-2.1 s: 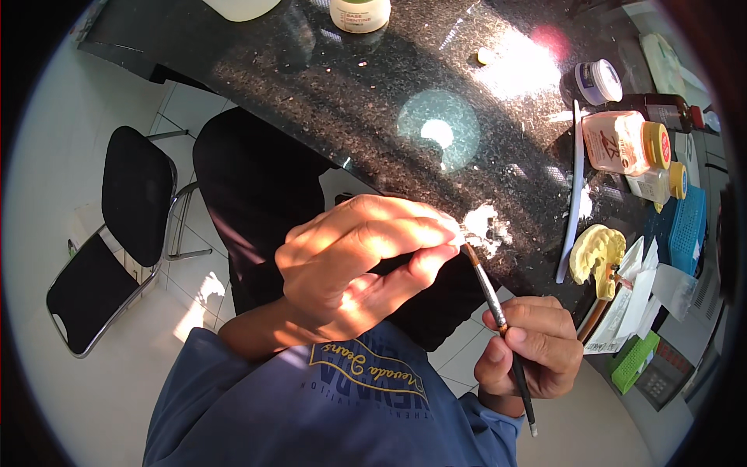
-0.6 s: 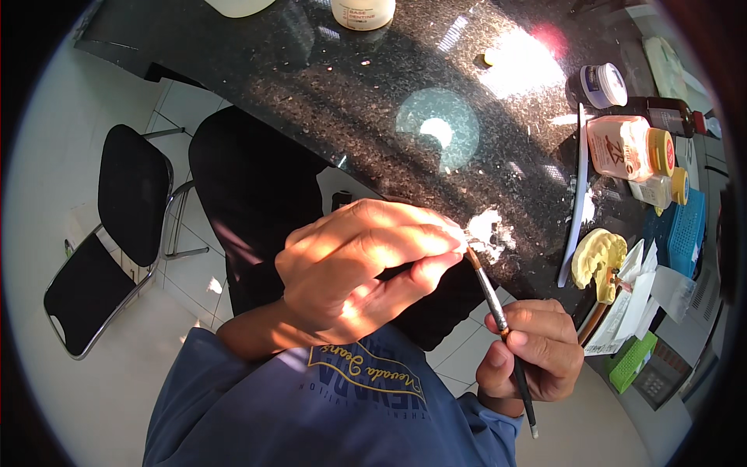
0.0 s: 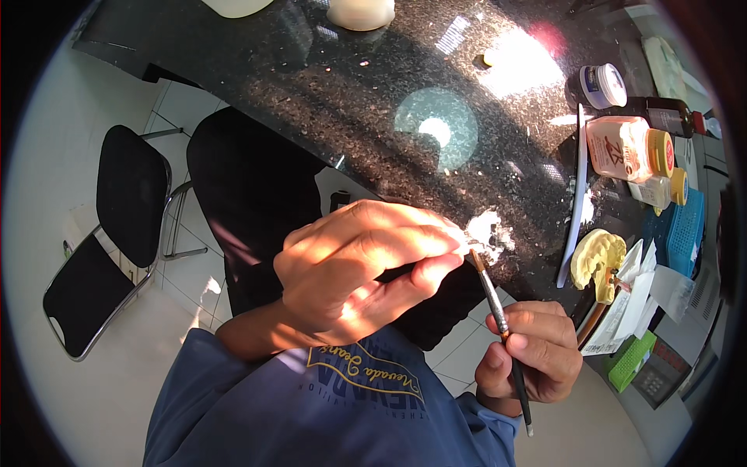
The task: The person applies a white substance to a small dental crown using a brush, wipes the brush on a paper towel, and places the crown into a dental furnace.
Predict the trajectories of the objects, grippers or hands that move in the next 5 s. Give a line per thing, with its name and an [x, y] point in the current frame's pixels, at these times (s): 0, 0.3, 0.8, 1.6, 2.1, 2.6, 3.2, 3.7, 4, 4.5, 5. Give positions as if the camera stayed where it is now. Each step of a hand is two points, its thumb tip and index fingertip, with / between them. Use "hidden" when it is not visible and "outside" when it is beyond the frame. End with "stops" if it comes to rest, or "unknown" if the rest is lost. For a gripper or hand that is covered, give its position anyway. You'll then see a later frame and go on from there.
thin black-handled brush: [505, 335] [513, 339] [507, 335] [627, 355] [604, 396] [574, 411] [565, 413] [560, 414] [620, 438] [643, 384] [640, 280]
small dental crown: [469, 244] [469, 244] [466, 242] [411, 232] [484, 265] [489, 279] [490, 279] [489, 277] [489, 247] [498, 258] [502, 271]
folded white paper towel: [627, 300] [627, 300] [627, 300] [634, 295] [621, 304] [553, 329] [549, 332] [540, 314] [646, 364] [614, 306] [614, 306]
left hand: [443, 251]/[441, 240] [436, 248]/[438, 239] [435, 245]/[439, 239] [482, 296]/[488, 291] [540, 360]/[558, 359] [540, 379]/[561, 375] [542, 389]/[558, 378] [543, 380]/[555, 371] [556, 378]/[554, 368] [563, 363]/[565, 372] [585, 370]/[585, 371]
right hand: [467, 344]/[511, 338] [472, 344]/[515, 342] [471, 341]/[511, 336] [640, 316]/[656, 299] [619, 353]/[635, 335] [568, 394]/[585, 378] [566, 404]/[574, 376] [570, 400]/[579, 375] [656, 410]/[663, 386] [677, 356]/[686, 347] [655, 346]/[681, 324]

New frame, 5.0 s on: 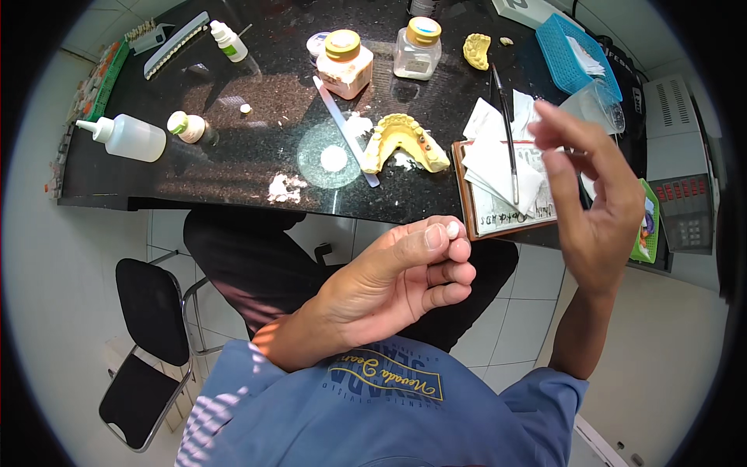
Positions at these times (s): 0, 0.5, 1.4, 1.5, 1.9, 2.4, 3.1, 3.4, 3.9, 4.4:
left hand: [427, 225]/[452, 232] [457, 258]/[488, 248] [551, 266]/[548, 259] [558, 267]/[547, 273] [562, 286]/[544, 311] [570, 281]/[559, 298] [537, 290]/[526, 305] [535, 301]/[531, 302] [532, 305]/[528, 307] [508, 291]/[502, 311]
right hand: [553, 154]/[545, 102] [486, 279]/[469, 225] [612, 281]/[641, 254] [655, 255]/[680, 233] unknown

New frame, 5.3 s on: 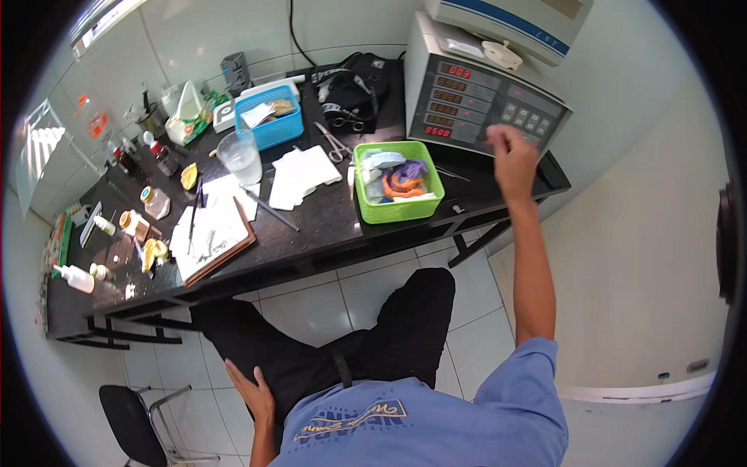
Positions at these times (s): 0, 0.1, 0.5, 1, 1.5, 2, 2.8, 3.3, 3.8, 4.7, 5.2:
small dental crown: [505, 44] [505, 44] [510, 46] [507, 45] [461, 119] [344, 300] [321, 327] [317, 328] [297, 319] [265, 298] [284, 321]
left hand: [257, 369]/[230, 358] [253, 369]/[226, 363] [255, 364]/[229, 359] [257, 369]/[231, 365] [256, 364]/[230, 359] [353, 319]/[321, 289] [334, 331]/[289, 307] [332, 333]/[289, 308] [305, 326]/[275, 303] [280, 308]/[254, 287] [290, 326]/[270, 316]
right hand: [492, 134]/[493, 132] [525, 99]/[526, 104] [517, 42]/[518, 39] [508, 44]/[512, 44] [539, 33]/[534, 28] [354, 303]/[357, 291] [342, 327]/[346, 311] [335, 330]/[341, 310] [313, 323]/[317, 307] [285, 301]/[289, 284] [294, 326]/[296, 310]

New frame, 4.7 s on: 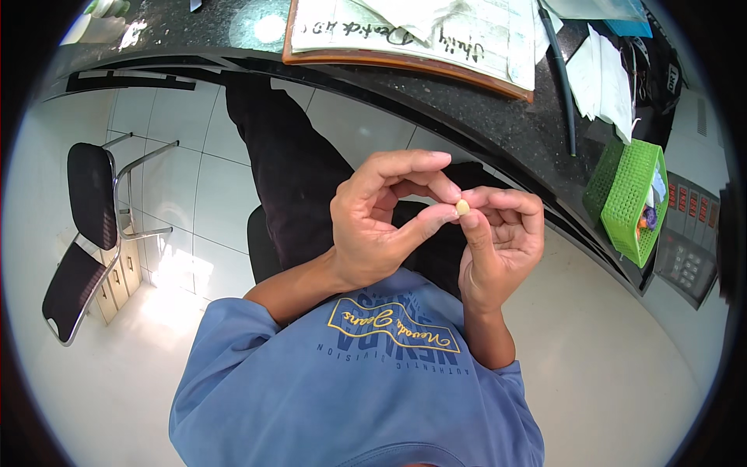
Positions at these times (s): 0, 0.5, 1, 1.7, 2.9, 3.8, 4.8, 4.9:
small dental crown: [462, 208] [470, 274] hidden hidden [644, 274] [609, 298] [604, 301] [604, 300]
small yellow partial dental cast: outside outside outside outside [625, 263] [605, 290] [598, 295] [597, 295]
left hand: [450, 212]/[438, 152] [457, 269]/[470, 270] [484, 273]/[490, 279] outside/[202, 12] [634, 267]/[647, 197] [607, 323]/[629, 236] [611, 309]/[608, 257] [608, 307]/[609, 260]
right hand: [467, 214]/[493, 196] [470, 283]/[492, 264] [501, 289]/[504, 267] unknown

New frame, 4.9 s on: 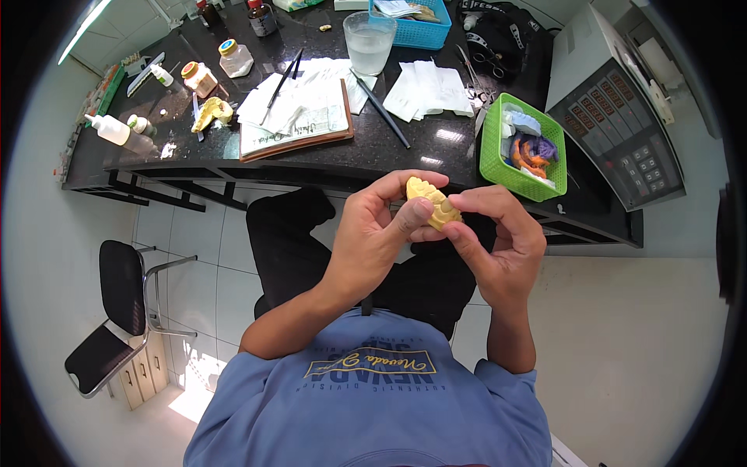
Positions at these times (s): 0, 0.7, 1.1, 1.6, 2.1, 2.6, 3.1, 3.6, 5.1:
small dental crown: [447, 205] [431, 220] [417, 215] [409, 237] [409, 240] hidden hidden hidden hidden
small yellow partial dental cast: [432, 203] [428, 218] [413, 217] [405, 234] [407, 235] [411, 232] [564, 164] [505, 40] [425, 14]
left hand: [430, 198]/[443, 182] [407, 186]/[438, 189] [419, 226]/[421, 201] [408, 242]/[406, 211] [408, 246]/[410, 214] [414, 250]/[415, 212] [298, 260]/[283, 231] [274, 226]/[250, 216] [274, 217]/[249, 205]
right hand: [447, 227]/[457, 200] [450, 209]/[451, 188] [432, 220]/[437, 209] [422, 241]/[430, 226] [423, 244]/[431, 224] [430, 234]/[433, 215] [584, 162]/[585, 151] [518, 24]/[509, 17] [571, 47]/[565, 46]

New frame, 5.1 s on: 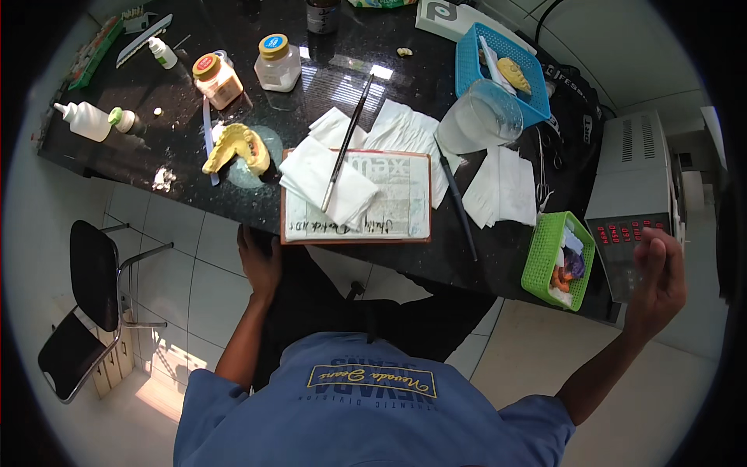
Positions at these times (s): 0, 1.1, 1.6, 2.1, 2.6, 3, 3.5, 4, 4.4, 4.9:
small dental crown: hidden hidden hidden hidden [283, 307] [273, 292] [268, 296] [267, 299] [265, 291] [269, 289]
small yellow partial dental cast: [514, 76] [514, 76] [521, 69] [373, 293] [278, 313] [269, 297] [262, 300] [264, 304] [269, 282] [269, 279]
left hand: [274, 241]/[246, 224] [290, 210]/[272, 206] [263, 242]/[254, 228] [328, 359]/[290, 263] [287, 331]/[276, 301] [276, 313]/[268, 289] [273, 318]/[261, 292] [271, 322]/[262, 298] [275, 310]/[263, 287] [271, 326]/[266, 291]
right hand: [655, 234]/[650, 224] [573, 126]/[576, 119] [533, 84]/[539, 77] [406, 324]/[402, 293] [303, 318]/[293, 293] [291, 300]/[283, 278] [285, 301]/[275, 279] [284, 302]/[276, 272] [278, 294]/[283, 264] [286, 289]/[275, 255]

